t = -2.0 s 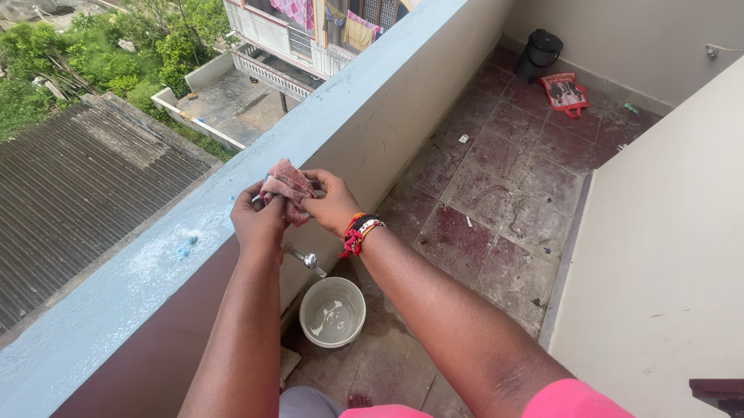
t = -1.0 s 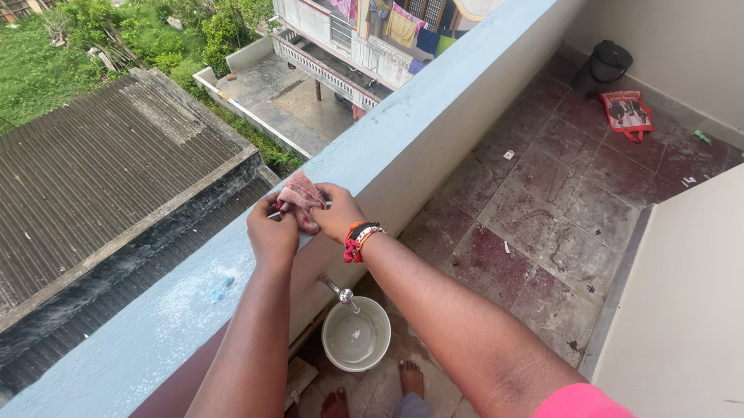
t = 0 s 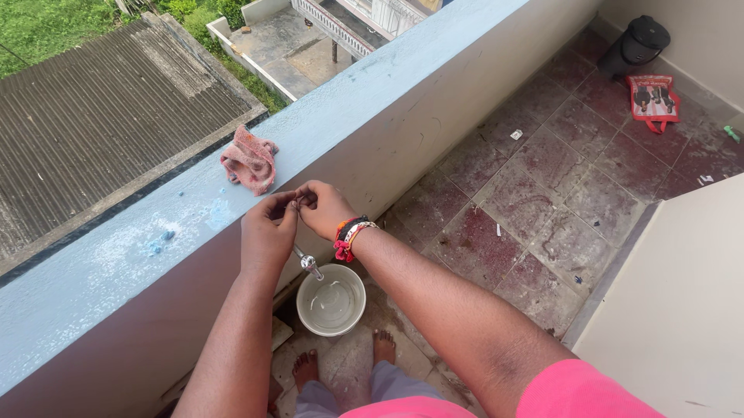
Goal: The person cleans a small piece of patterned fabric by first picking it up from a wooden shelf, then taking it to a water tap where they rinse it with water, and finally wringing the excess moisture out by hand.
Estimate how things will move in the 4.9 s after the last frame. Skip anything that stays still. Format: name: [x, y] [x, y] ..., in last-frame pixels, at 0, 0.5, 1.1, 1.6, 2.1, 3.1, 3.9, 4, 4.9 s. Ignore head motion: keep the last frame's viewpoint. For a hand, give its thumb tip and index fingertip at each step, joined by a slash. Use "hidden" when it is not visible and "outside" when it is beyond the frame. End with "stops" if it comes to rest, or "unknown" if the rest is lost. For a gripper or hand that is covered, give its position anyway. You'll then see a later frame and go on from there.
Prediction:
pink patterned cloth: [249, 160] [249, 160] [249, 160] [249, 160] [249, 160] [354, 211] [359, 305] [357, 305] [363, 290]
chrome tap knob: [308, 262] [324, 264] [335, 264] [330, 265] [336, 269] [346, 275] stops
left hand: [294, 204]/[294, 196] [328, 263]/[324, 250] [336, 263]/[331, 259] [335, 267]/[329, 262] [345, 223]/[343, 211] [361, 218]/[354, 197] [347, 291]/[357, 292] [345, 285]/[354, 282] [353, 260]/[359, 263]
right hand: [296, 205]/[296, 198] [335, 262]/[330, 249] [334, 271]/[338, 263] [337, 275]/[336, 265] [340, 230]/[339, 223] [358, 226]/[358, 200] [366, 300]/[357, 283] [365, 290]/[359, 283] [370, 271]/[363, 265]

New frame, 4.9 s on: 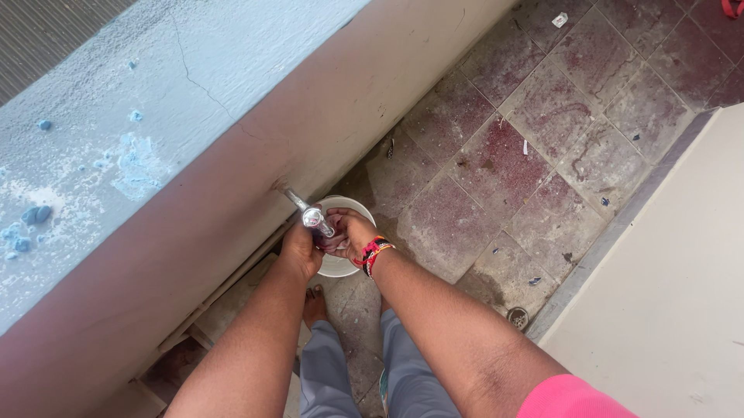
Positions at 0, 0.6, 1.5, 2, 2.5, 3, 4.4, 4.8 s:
pink patterned cloth: [332, 236] [346, 213] [342, 218] [342, 228] [336, 238] [329, 244] [319, 237] [319, 245]
left hand: [316, 207]/[324, 210] [343, 195]/[341, 200] [344, 201]/[344, 197] [328, 202]/[335, 201] [317, 205]/[329, 206] [320, 210]/[332, 211] [303, 215]/[316, 213] [312, 215]/[317, 218]
right hand: [337, 222]/[329, 213] [356, 194]/[347, 202] [347, 207]/[336, 192] [351, 204]/[346, 201] [346, 210]/[336, 215] [334, 214]/[330, 218] [325, 211]/[322, 220] [325, 225]/[319, 222]

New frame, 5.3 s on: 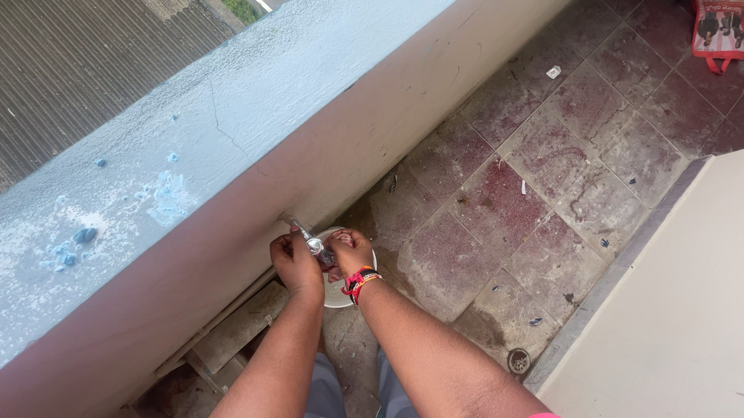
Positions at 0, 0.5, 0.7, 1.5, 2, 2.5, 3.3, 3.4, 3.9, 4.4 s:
pink patterned cloth: [337, 252] [335, 222] [317, 235] hidden hidden [304, 239] [90, 115] [79, 117] [75, 149] hidden
chrome tap knob: [314, 245] [313, 235] [308, 234] [300, 240] [309, 231] [257, 268] stops
left hand: [293, 228]/[296, 238] [304, 224]/[301, 229] [302, 232]/[295, 241] [308, 249]/[294, 250] [317, 247]/[305, 238] [285, 181]/[312, 218] [87, 114]/[51, 101] [81, 121]/[50, 96] [60, 152]/[25, 114] [13, 224]/[21, 197]
right hand: [330, 239]/[332, 236] [319, 221]/[334, 199] [308, 238]/[297, 222] [311, 256]/[308, 246] [319, 248]/[320, 238] [299, 167]/[301, 187] [106, 151]/[140, 109] [88, 156]/[116, 108] [100, 190]/[100, 136] [73, 224]/[78, 199]

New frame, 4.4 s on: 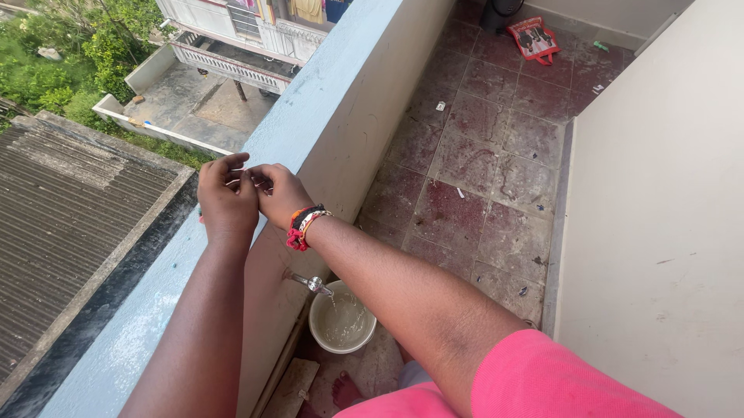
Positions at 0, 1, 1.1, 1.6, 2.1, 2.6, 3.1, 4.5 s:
white plastic bucket with yellow and blue label: [342, 317] [342, 317] [342, 317] [342, 317] [349, 284] [347, 281] [362, 265] [414, 284]
left hand: [245, 174]/[246, 161] [397, 226]/[392, 210] [394, 227]/[388, 210] [399, 259]/[393, 234] [404, 289]/[395, 276] [386, 291]/[385, 287] [383, 271]/[385, 271] [425, 229]/[401, 228]
right hand: [254, 184]/[250, 175] [402, 221]/[399, 208] [401, 222]/[398, 206] [405, 254]/[400, 233] [408, 273]/[405, 274] [410, 267]/[409, 268] [408, 264]/[406, 260] [448, 241]/[448, 248]

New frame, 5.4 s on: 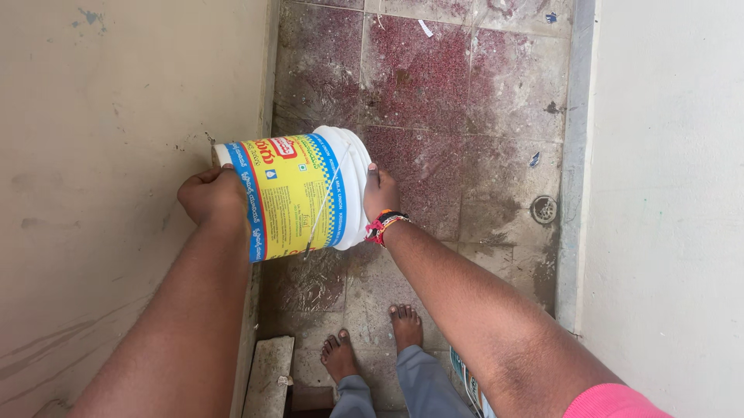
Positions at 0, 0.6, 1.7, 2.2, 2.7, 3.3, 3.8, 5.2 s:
white plastic bucket with yellow and blue label: [295, 194] [308, 222] [284, 222] [263, 216] [266, 247] stops
left hand: [228, 168]/[226, 175] [274, 211]/[271, 216] [281, 281]/[279, 284] [253, 266]/[254, 267] [244, 244]/[229, 241] [46, 402]/[7, 364] unknown
right hand: [372, 163]/[366, 175] [377, 194]/[380, 203] [305, 322]/[303, 290] [303, 259]/[330, 222] [270, 251]/[282, 213] [93, 399]/[73, 355] unknown

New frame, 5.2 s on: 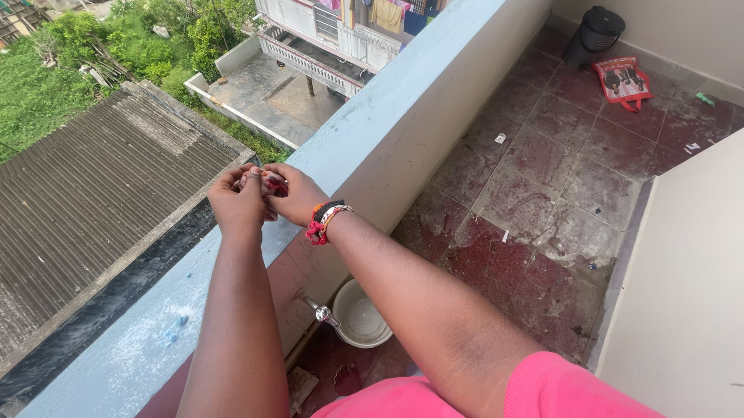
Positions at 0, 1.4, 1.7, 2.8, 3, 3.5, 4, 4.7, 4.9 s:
pink patterned cloth: [269, 186] [596, 174] [634, 177] [731, 158] [733, 159] [735, 150] [736, 141] hidden hidden
left hand: [256, 171]/[257, 172] [618, 146]/[610, 142] [664, 146]/[672, 149] outside outside outside outside/[732, 119] outside/[708, 131] [742, 107]/[716, 130]
right hand: [261, 198]/[265, 167] [589, 181]/[591, 179] [657, 156]/[646, 158] outside/[716, 146] outside/[724, 143] outside/[722, 143] outside/[724, 141] outside/[720, 120] outside/[716, 131]

